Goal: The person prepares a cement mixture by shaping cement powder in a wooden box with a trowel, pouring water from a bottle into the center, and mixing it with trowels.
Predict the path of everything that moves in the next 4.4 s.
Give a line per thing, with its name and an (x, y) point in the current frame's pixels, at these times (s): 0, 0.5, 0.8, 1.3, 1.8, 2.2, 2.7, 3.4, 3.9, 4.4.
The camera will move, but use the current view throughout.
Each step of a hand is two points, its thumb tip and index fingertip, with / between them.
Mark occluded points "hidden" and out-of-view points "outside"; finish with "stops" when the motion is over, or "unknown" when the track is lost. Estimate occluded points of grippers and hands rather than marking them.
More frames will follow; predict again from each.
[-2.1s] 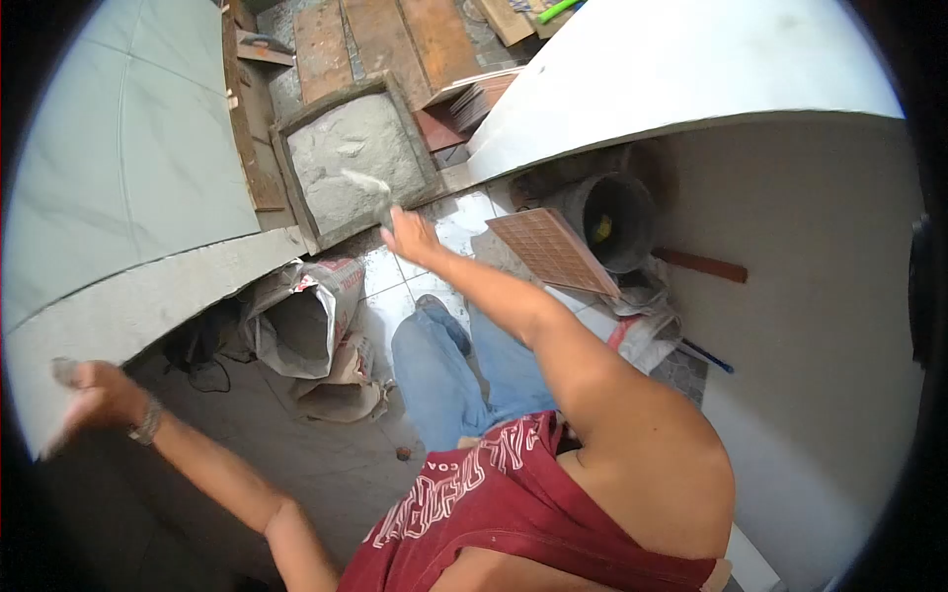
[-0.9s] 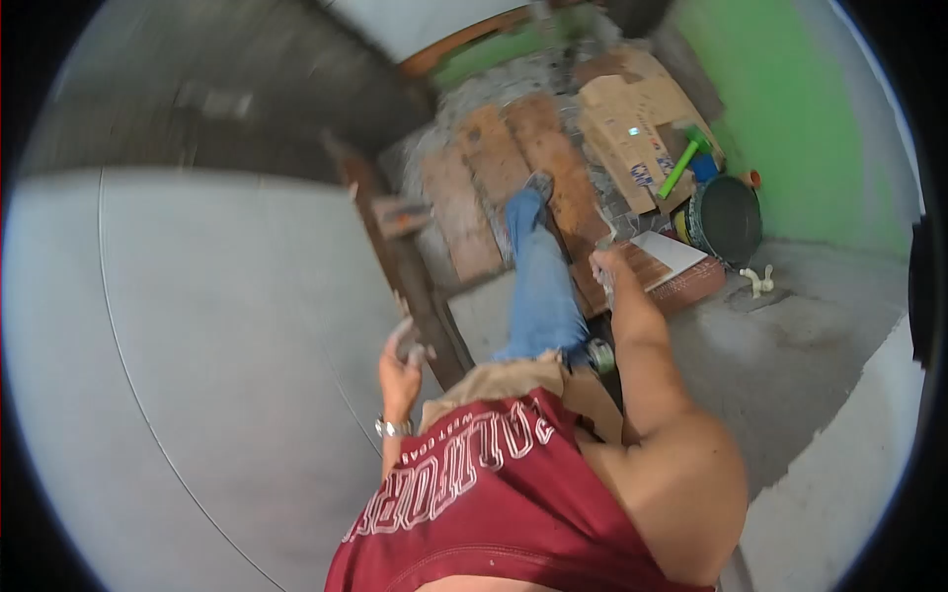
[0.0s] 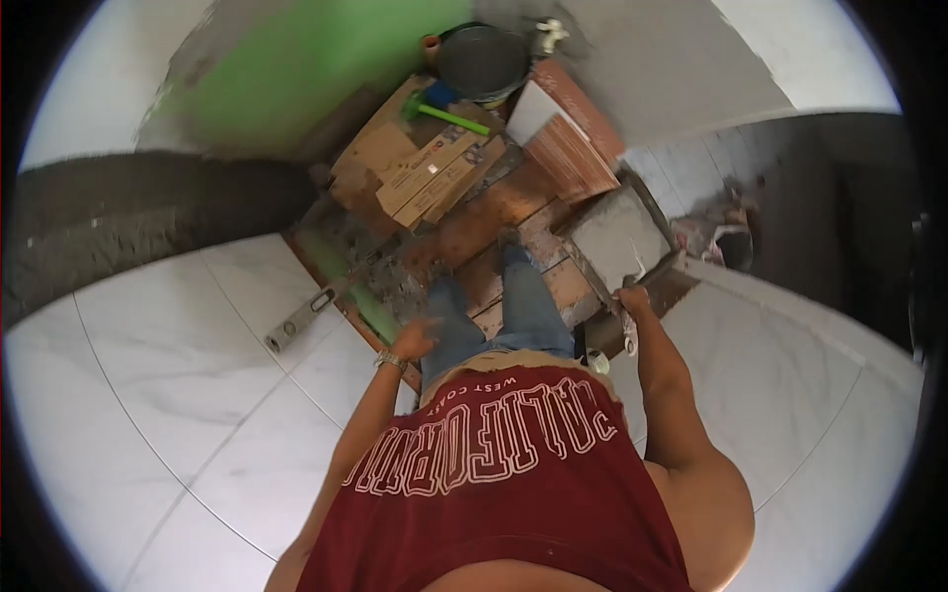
steel pointed trowel: (631, 280) (587, 347) (602, 339) (633, 254) (646, 285) (634, 293) (614, 328) (616, 303) (633, 280) (589, 261)
small bunch of brown-backed tiles: (570, 160) (570, 160) (570, 160) (575, 173) (575, 172) (571, 178) (552, 152) (548, 142) stops
left hand: (441, 335)/(439, 322) (476, 318)/(476, 306) (523, 308)/(517, 304) (590, 170)/(605, 165) (592, 168)/(601, 165) (567, 164)/(579, 159) (558, 138)/(566, 133) (556, 128)/(569, 123) (578, 150)/(587, 137) (581, 146)/(584, 128)
right hand: (614, 293)/(614, 295) (583, 351)/(580, 358) (594, 341)/(590, 345) (613, 252)/(615, 253) (629, 270)/(629, 271) (617, 277)/(617, 279) (602, 309)/(602, 310) (601, 287)/(600, 291) (618, 268)/(619, 273) (592, 259)/(594, 263)

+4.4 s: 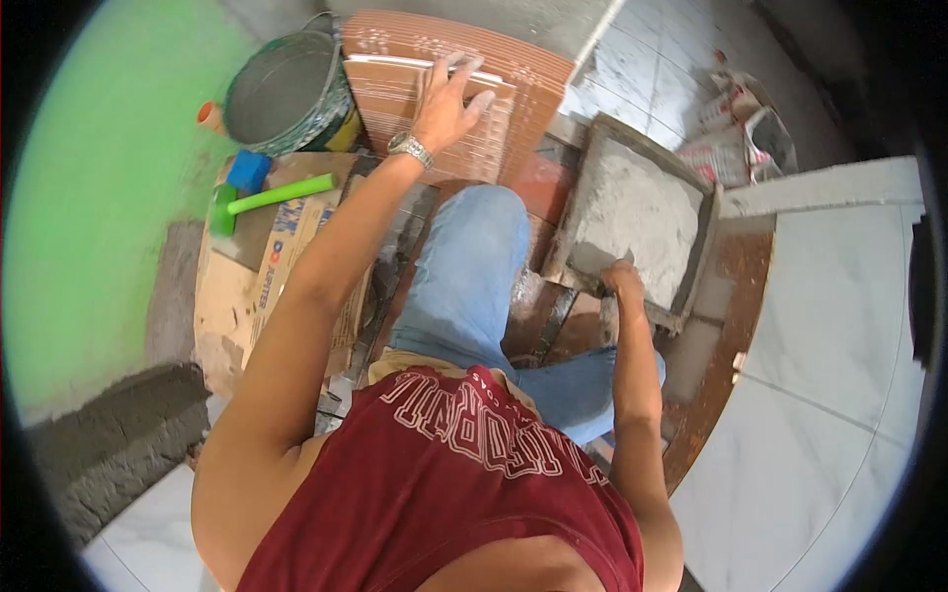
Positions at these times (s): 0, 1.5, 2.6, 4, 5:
green mallet: (267, 197) (267, 197) (267, 197) (253, 312) (283, 311)
left hand: (482, 91)/(465, 53) (366, 63)/(358, 71) (258, 76)/(277, 61) (248, 327)/(274, 300) (237, 119)/(231, 105)
right hand: (611, 268)/(617, 270) (473, 201)/(490, 175) (561, 205)/(562, 204) (582, 233)/(582, 229) (620, 223)/(621, 222)

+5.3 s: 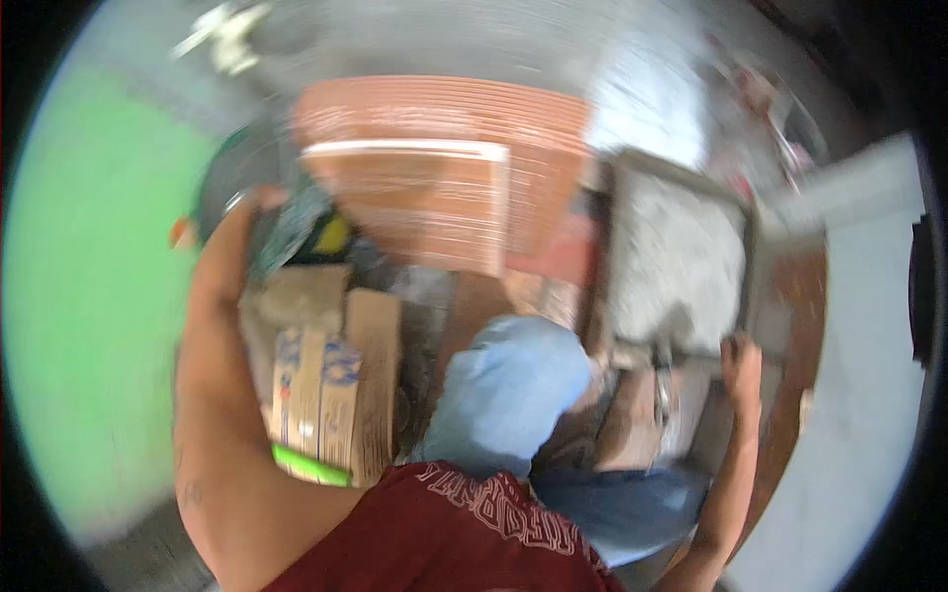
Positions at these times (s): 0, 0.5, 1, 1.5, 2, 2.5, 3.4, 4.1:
steel pointed trowel: (665, 348) (665, 348) (665, 348) (665, 348) (694, 352) (726, 323) (748, 281) (737, 320)
left hand: (294, 195)/(284, 180) (286, 221)/(286, 221) (274, 227)/(272, 220) (251, 198)/(243, 191) (260, 199)/(258, 196) (269, 194)/(265, 195) stops
right hand: (726, 343)/(729, 341) (742, 373)/(744, 371) (731, 370)/(735, 371) (683, 372)/(688, 390) (693, 372)/(694, 382) (716, 368)/(730, 361) (740, 288)/(740, 300) (739, 323)/(741, 334)

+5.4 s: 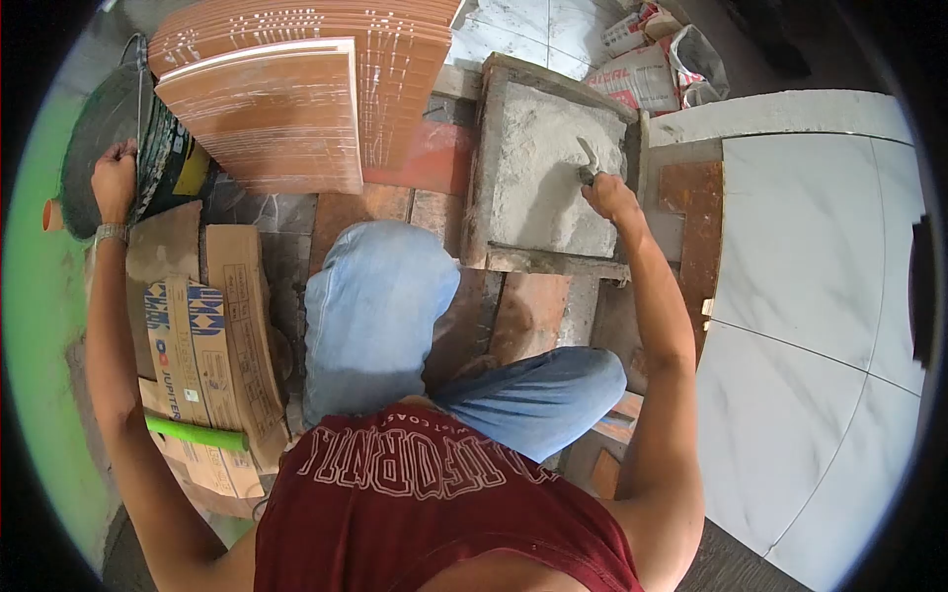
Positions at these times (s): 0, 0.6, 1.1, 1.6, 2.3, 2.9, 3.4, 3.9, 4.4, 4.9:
steel pointed trowel: (588, 167) (596, 195) (621, 198) (587, 211) (599, 235) (596, 279) stops
wooden box of cement powder: (557, 169) (557, 169) (557, 169) (557, 169) (557, 169) (554, 177) (553, 172) (552, 178) (547, 180) (547, 201)
right hand: (586, 187)/(599, 186) (611, 229)/(616, 220) (637, 224)/(650, 216) (594, 240)/(607, 234) (603, 259)/(612, 249) (558, 278)/(562, 261) (561, 270)/(559, 254) (559, 271)/(558, 262) (549, 275)/(547, 262) (553, 306)/(555, 286)

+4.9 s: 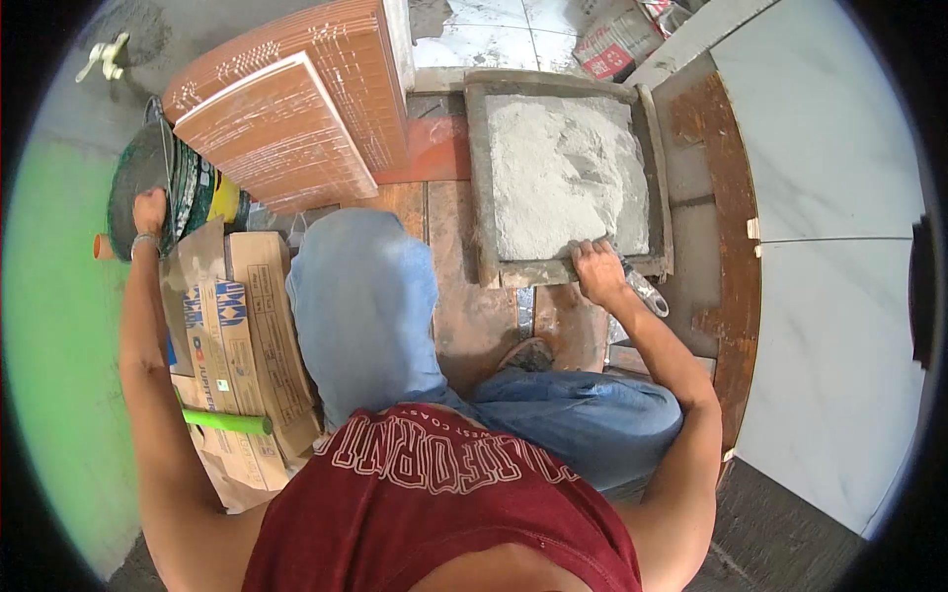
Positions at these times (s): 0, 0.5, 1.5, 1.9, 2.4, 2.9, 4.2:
steel pointed trowel: (613, 258) (613, 258) (613, 258) (613, 258) (613, 258) (613, 258) (660, 188)
left hand: (156, 188)/(154, 193) (158, 192)/(161, 193) (157, 198)/(160, 195) (156, 199)/(164, 195) (152, 195)/(159, 199) (162, 175)/(158, 183) outside
right hand: (583, 277)/(581, 255) (585, 269)/(584, 253) (479, 195)/(483, 194) (475, 242)/(484, 241) (491, 279)/(488, 273) (626, 254)/(646, 240) (647, 214)/(657, 214)

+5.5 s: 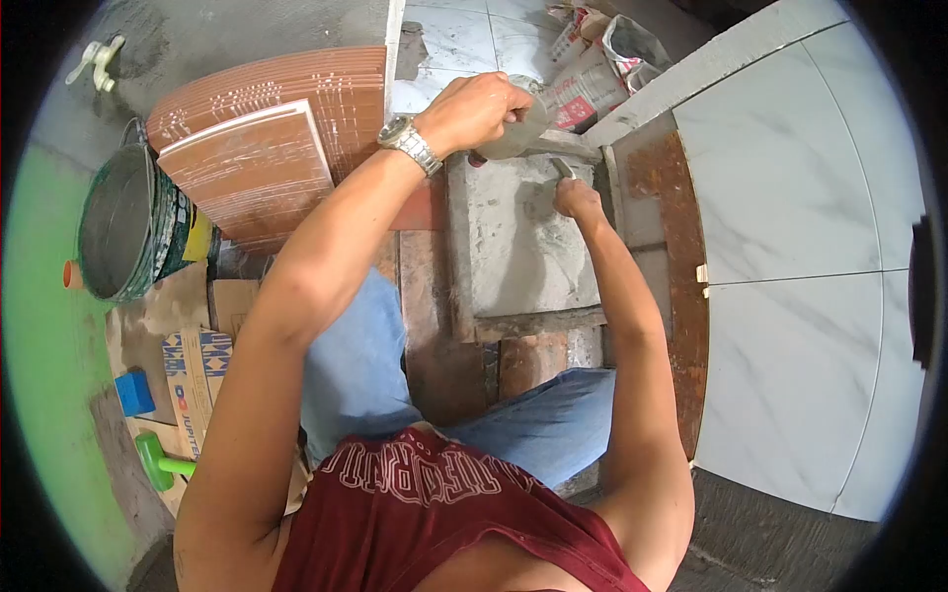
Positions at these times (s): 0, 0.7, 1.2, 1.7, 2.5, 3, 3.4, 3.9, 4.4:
steel pointed trowel: (564, 175) (518, 176) (502, 198) (512, 271) (595, 305) (613, 306) (638, 299) (602, 321) (592, 322)
cut plastic bottle with red cap: (511, 126) (500, 134) (501, 135) (507, 161) (528, 175) (545, 183) (586, 216) (617, 225) (619, 210)
left hand: (498, 113)/(513, 115) (499, 116)/(505, 114) (500, 119)/(507, 114) (517, 132)/(522, 125) (532, 150)/(535, 144) (542, 159)/(548, 158) (591, 190)/(594, 191) (635, 202)/(637, 202) (640, 194)/(640, 194)
right hand: (562, 197)/(563, 193) (536, 187)/(538, 183) (528, 215)/(527, 210) (547, 288)/(543, 279) (617, 315)/(625, 303) (637, 322)/(637, 308) (649, 325)/(650, 314) (617, 340)/(618, 327) (606, 338)/(601, 324)

